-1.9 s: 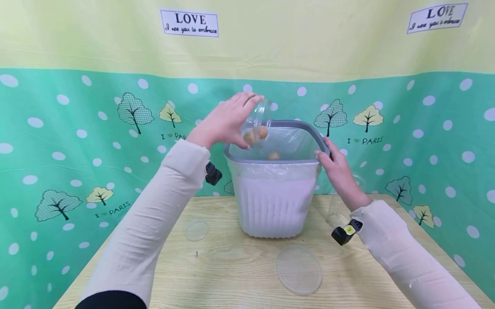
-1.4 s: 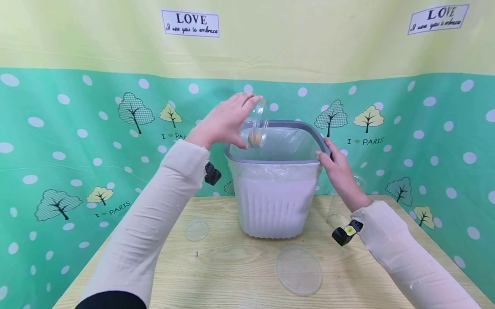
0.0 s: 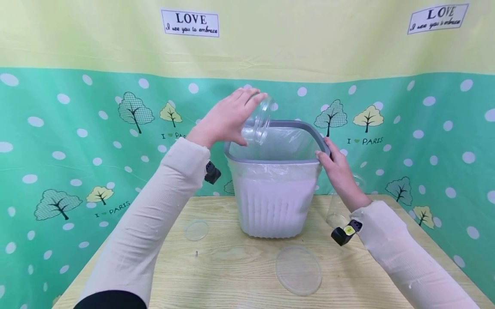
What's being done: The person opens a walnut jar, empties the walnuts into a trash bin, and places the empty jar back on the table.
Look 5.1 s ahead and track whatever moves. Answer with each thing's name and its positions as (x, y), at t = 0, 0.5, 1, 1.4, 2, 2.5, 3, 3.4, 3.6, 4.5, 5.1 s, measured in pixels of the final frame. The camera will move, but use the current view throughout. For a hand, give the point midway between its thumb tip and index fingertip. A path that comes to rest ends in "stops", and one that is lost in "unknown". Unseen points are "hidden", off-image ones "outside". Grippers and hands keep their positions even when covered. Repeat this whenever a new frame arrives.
clear round plastic jar: (252, 118) (251, 118) (246, 113) (227, 104) (199, 111) (197, 138) (195, 158) (200, 182) (203, 195) (221, 245) (236, 270)
left hand: (254, 120) (254, 119) (245, 114) (222, 104) (191, 109) (186, 136) (184, 157) (188, 182) (192, 197) (210, 245) (224, 268)

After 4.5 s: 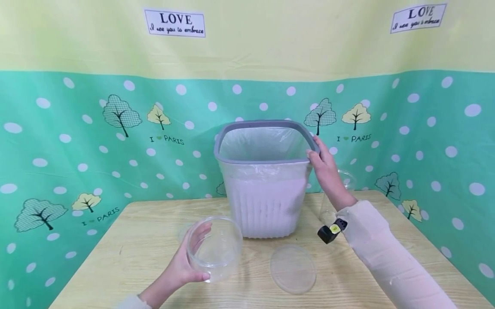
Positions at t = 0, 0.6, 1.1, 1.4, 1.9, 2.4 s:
clear round plastic jar: (214, 248) (230, 273) (234, 277) stops
left hand: (202, 249) (217, 271) (220, 276) (222, 277) stops

